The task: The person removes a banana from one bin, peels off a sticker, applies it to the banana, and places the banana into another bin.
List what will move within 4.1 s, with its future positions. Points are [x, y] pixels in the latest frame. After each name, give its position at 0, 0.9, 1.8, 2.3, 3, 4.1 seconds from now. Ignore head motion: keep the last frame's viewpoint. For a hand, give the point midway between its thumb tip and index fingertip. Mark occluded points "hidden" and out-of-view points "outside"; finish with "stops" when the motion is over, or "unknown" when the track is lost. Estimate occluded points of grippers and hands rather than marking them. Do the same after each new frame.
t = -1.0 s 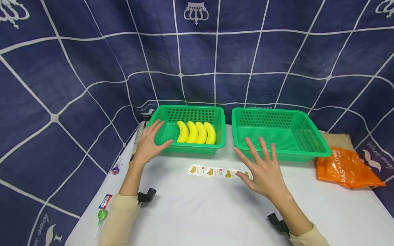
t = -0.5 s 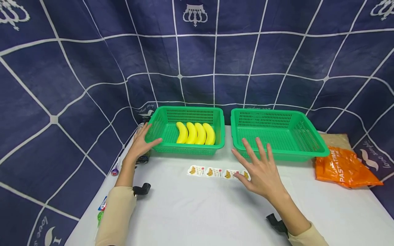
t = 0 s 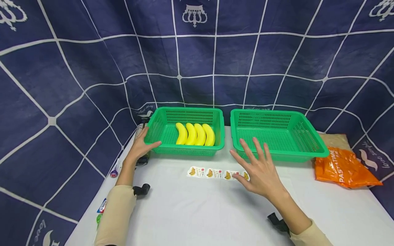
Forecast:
right hand: [230, 164] [195, 136] [180, 123] [180, 121] [179, 131] [177, 131]

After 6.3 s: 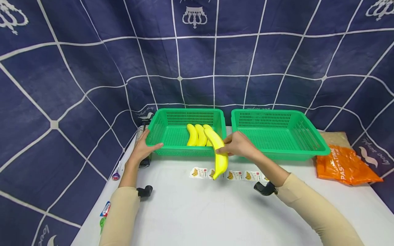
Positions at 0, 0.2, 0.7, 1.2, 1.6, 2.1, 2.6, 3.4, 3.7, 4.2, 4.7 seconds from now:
yellow banana: [220, 153] [227, 165] [236, 188] [243, 205] [244, 206] [244, 205] [244, 205] [243, 206] stops
right hand: [217, 152] [224, 161] [234, 186] [240, 203] [241, 205] [242, 205] [241, 205] [241, 205] [241, 205] [242, 204] [236, 192]

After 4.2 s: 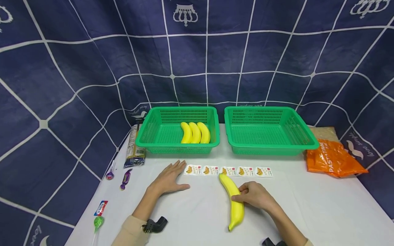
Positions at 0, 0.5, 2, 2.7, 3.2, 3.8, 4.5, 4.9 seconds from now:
white banana label sticker: [193, 169] [193, 169] [193, 169] [190, 171] [191, 171] [192, 171] [195, 167] [205, 164]
right hand: [235, 199] [229, 188] [186, 172] [186, 173] [187, 170] [188, 169] [193, 166] [204, 162]

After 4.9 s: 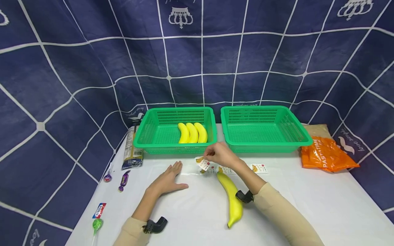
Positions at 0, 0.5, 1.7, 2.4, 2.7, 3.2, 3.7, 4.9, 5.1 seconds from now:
white banana label sticker: [203, 163] [210, 163] [233, 172] [234, 186] [233, 189] stops
left hand: [182, 177] [187, 172] [230, 192] unknown
right hand: [201, 161] [210, 159] [236, 168] [235, 183] [234, 186] [235, 187] [233, 187] [234, 191] [234, 191]

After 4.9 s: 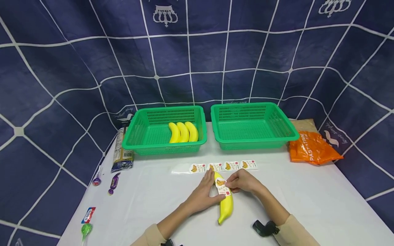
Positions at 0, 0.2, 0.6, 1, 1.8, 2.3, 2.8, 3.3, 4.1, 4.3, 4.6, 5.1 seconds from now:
right hand: [224, 188] [224, 188] [224, 189] [223, 189] [224, 189] [221, 188] [220, 190] [220, 191] [220, 196] [219, 195] [219, 192] [219, 190]

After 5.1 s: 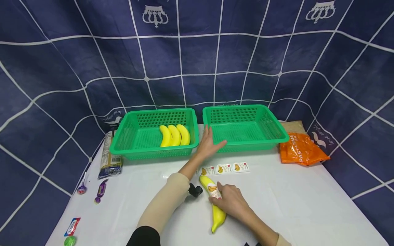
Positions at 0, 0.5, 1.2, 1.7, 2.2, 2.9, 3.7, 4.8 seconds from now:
yellow banana: [217, 202] [216, 204] [235, 191] [246, 162] [255, 130] [255, 118] [258, 122] hidden
white banana label sticker: [214, 192] [213, 194] [230, 181] [241, 153] [251, 124] [250, 113] [254, 117] hidden
right hand: [212, 194] [210, 197] [229, 184] [241, 159] [252, 131] [253, 117] [258, 122] unknown

